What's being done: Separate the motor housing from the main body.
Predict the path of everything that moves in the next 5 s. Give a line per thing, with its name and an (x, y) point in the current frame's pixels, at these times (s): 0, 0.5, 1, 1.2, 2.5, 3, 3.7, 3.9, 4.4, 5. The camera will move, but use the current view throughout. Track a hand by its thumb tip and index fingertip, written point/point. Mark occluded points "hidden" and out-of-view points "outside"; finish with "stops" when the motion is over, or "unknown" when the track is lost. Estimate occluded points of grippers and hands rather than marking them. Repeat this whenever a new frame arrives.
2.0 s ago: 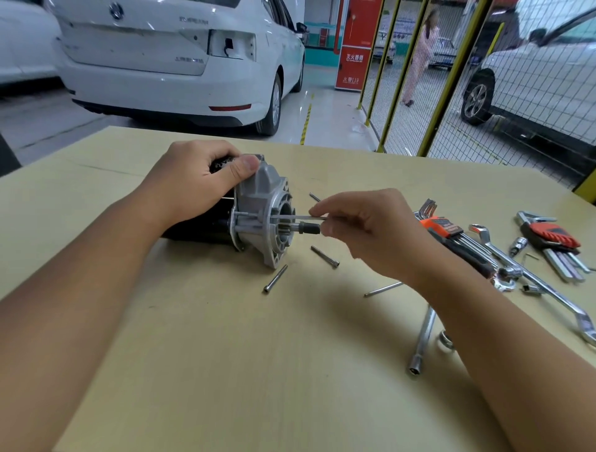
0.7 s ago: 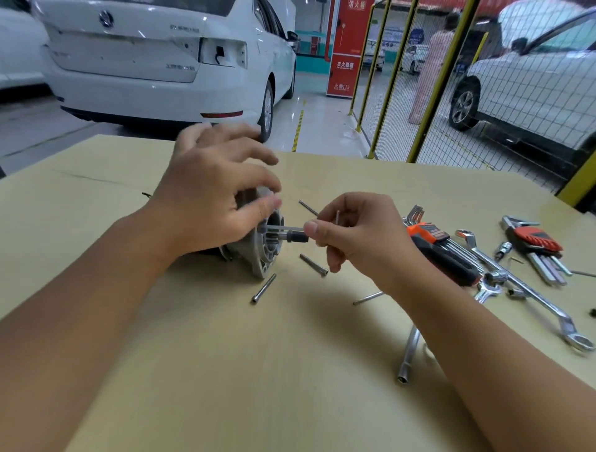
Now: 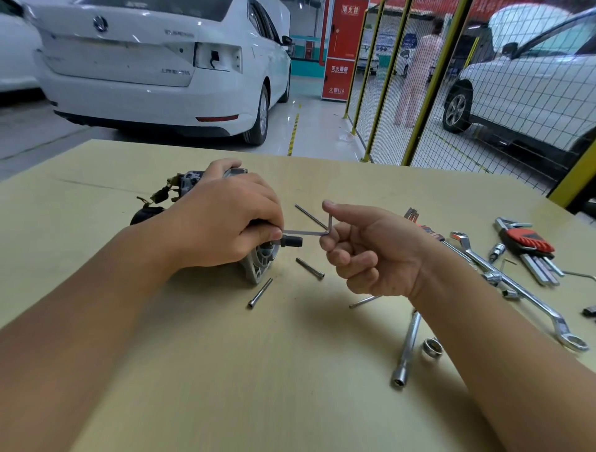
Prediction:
silver L-shaped hex key: (304, 233) (300, 232) (298, 233) (296, 229) (299, 225) (296, 224) (293, 226) (294, 227) (291, 230) (297, 229)
left hand: (276, 231)/(273, 237) (273, 231)/(275, 236) (275, 231)/(274, 236) (277, 230)/(280, 232) (277, 225)/(282, 226) (277, 221)/(279, 227) (275, 224)/(273, 229) (276, 227)/(274, 231) (278, 228)/(277, 233) (274, 229)/(273, 228)
right hand: (322, 209)/(328, 248) (312, 249)/(324, 249) (309, 225)/(334, 251) (312, 222)/(327, 232) (313, 209)/(322, 262) (312, 222)/(315, 229) (304, 222)/(319, 244) (305, 219)/(319, 272) (301, 216)/(316, 234) (305, 247)/(323, 245)

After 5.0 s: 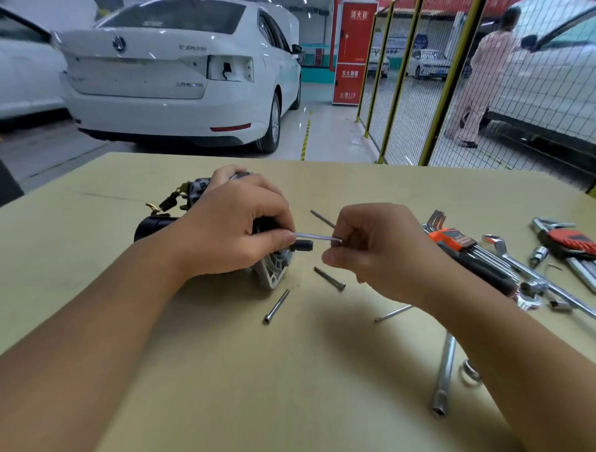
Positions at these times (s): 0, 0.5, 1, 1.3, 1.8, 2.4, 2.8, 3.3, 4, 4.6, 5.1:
black starter motor body: (184, 212) (183, 214) (192, 233) (195, 235) (196, 245) (197, 245) (196, 245) (197, 245) (195, 250) (198, 235) (201, 234)
silver cast motor housing: (273, 255) (271, 255) (264, 242) (261, 235) (259, 228) (259, 229) (259, 229) (260, 228) (261, 229) (262, 224) (266, 227)
silver L-shaped hex key: (314, 237) (311, 233) (302, 235) (305, 234) (302, 234) (301, 232) (302, 231) (303, 234) (298, 237) (310, 230) (316, 234)
long steel bolt: hidden hidden (263, 233) (252, 230) (237, 230) (235, 229) (233, 228) (235, 227) (234, 226) (249, 226) (252, 230)
left hand: (289, 237)/(288, 236) (290, 236)/(293, 235) (268, 187)/(281, 174) (251, 174)/(255, 157) (227, 176)/(248, 169) (217, 179)/(244, 172) (217, 183)/(244, 171) (220, 187)/(246, 169) (233, 201)/(242, 165) (232, 230)/(235, 234) (234, 233)/(238, 231)
right hand: (324, 255)/(343, 254) (320, 225)/(349, 269) (324, 237)/(345, 238) (323, 196)/(323, 242) (321, 231)/(329, 254) (316, 230)/(330, 250) (318, 218)/(344, 256) (320, 233)/(346, 236) (315, 237)/(322, 245) (328, 226)/(331, 234) (333, 220)/(336, 231)

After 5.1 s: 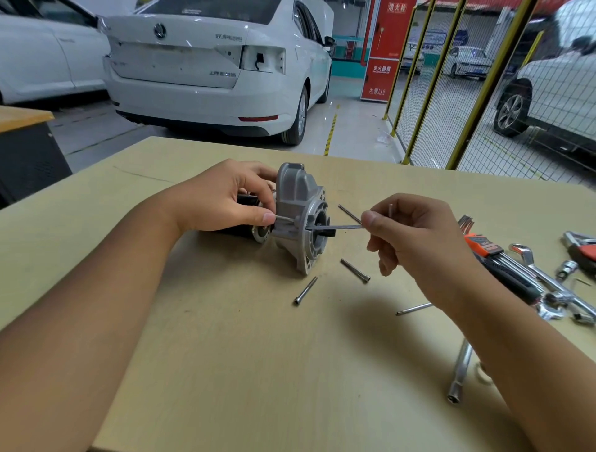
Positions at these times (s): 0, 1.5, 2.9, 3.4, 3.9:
silver cast motor housing: (301, 217) (328, 218) (336, 210) stops
silver L-shaped hex key: (348, 227) (377, 231) hidden hidden hidden
long steel bolt: (288, 219) (331, 224) (367, 266) stops
left hand: (271, 220)/(275, 219) (324, 221)/(304, 226) (336, 214)/(318, 216) (340, 201)/(313, 210) (327, 240)/(317, 208)
right hand: (366, 216)/(367, 227) (352, 222)/(353, 231) (370, 244)/(380, 255) (367, 242)/(377, 250) (366, 246)/(376, 251)

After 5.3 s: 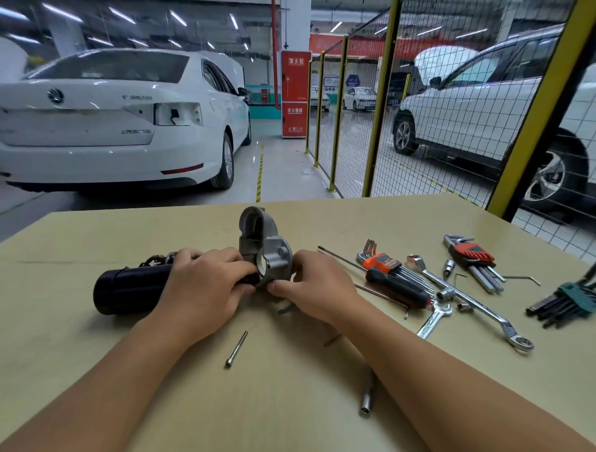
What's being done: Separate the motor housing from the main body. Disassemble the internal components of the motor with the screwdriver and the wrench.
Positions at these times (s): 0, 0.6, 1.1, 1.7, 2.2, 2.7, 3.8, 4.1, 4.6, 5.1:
black starter motor body: (160, 287) (152, 287) (163, 279) (180, 289) (186, 285) (185, 290) (171, 285) (181, 318) stops
silver cast motor housing: (264, 248) (283, 257) (282, 263) (272, 269) stops
silver L-shaped hex key: hidden hidden hidden hidden hidden hidden hidden (282, 297) (269, 305) (271, 294)
left hand: (248, 293)/(252, 277) (247, 279)/(243, 269) (192, 320)/(193, 246) (184, 310)/(215, 275) (199, 329)/(208, 262) (182, 319)/(208, 266) (156, 292)/(189, 260) (224, 308)/(218, 282) (202, 312)/(228, 265) (205, 314)/(234, 271)
right hand: (268, 282)/(288, 276) (289, 263)/(314, 285) (306, 263)/(319, 270) (266, 289)/(265, 273) (253, 288)/(264, 282) (259, 299)/(271, 293) (272, 261)/(270, 268) (278, 258)/(275, 261) (272, 260)/(270, 266) (278, 253)/(276, 260)

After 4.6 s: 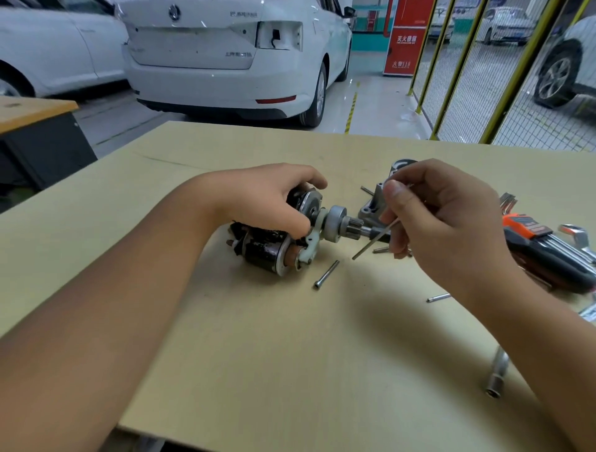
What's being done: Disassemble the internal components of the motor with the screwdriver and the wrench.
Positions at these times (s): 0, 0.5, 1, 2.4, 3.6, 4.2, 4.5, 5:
black starter motor body: (276, 235) (276, 233) (278, 232) (289, 227) (257, 216) stops
silver L-shaped hex key: (377, 239) (385, 225) (403, 277) stops
screwdriver with black and red handle: (512, 245) (512, 245) hidden (525, 200) (385, 246) (386, 240) stops
left hand: (302, 229)/(330, 188) (306, 232)/(337, 196) (300, 238)/(339, 181) (296, 233)/(344, 190) (274, 225)/(287, 218) (275, 253)/(289, 227) stops
right hand: (391, 187)/(389, 193) (403, 178)/(401, 186) (409, 232)/(409, 234) (551, 232)/(564, 214) (413, 271)/(410, 255) (412, 254)/(415, 261) (415, 253)/(421, 262) (418, 256)/(422, 260)

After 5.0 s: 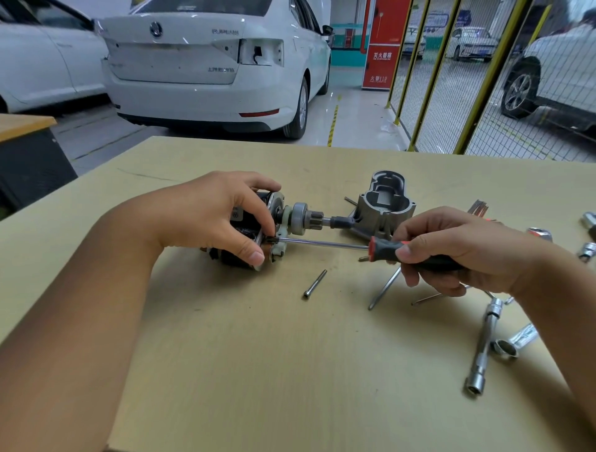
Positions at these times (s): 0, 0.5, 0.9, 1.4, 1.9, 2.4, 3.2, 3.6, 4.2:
left hand: (264, 265)/(277, 238) (264, 266)/(277, 238) (266, 264)/(278, 239) (268, 267)/(278, 238) (267, 264)/(278, 237) (266, 263)/(275, 235) (274, 234)/(277, 244) (275, 235)/(276, 244) (278, 245)/(287, 233)
right hand: (400, 262)/(404, 266) (397, 269)/(396, 268) (396, 274)/(389, 260) (392, 274)/(389, 265) (394, 269)/(398, 267) (402, 264)/(401, 263) (398, 268)/(398, 265) (396, 271)/(395, 266) (392, 251)/(397, 268)

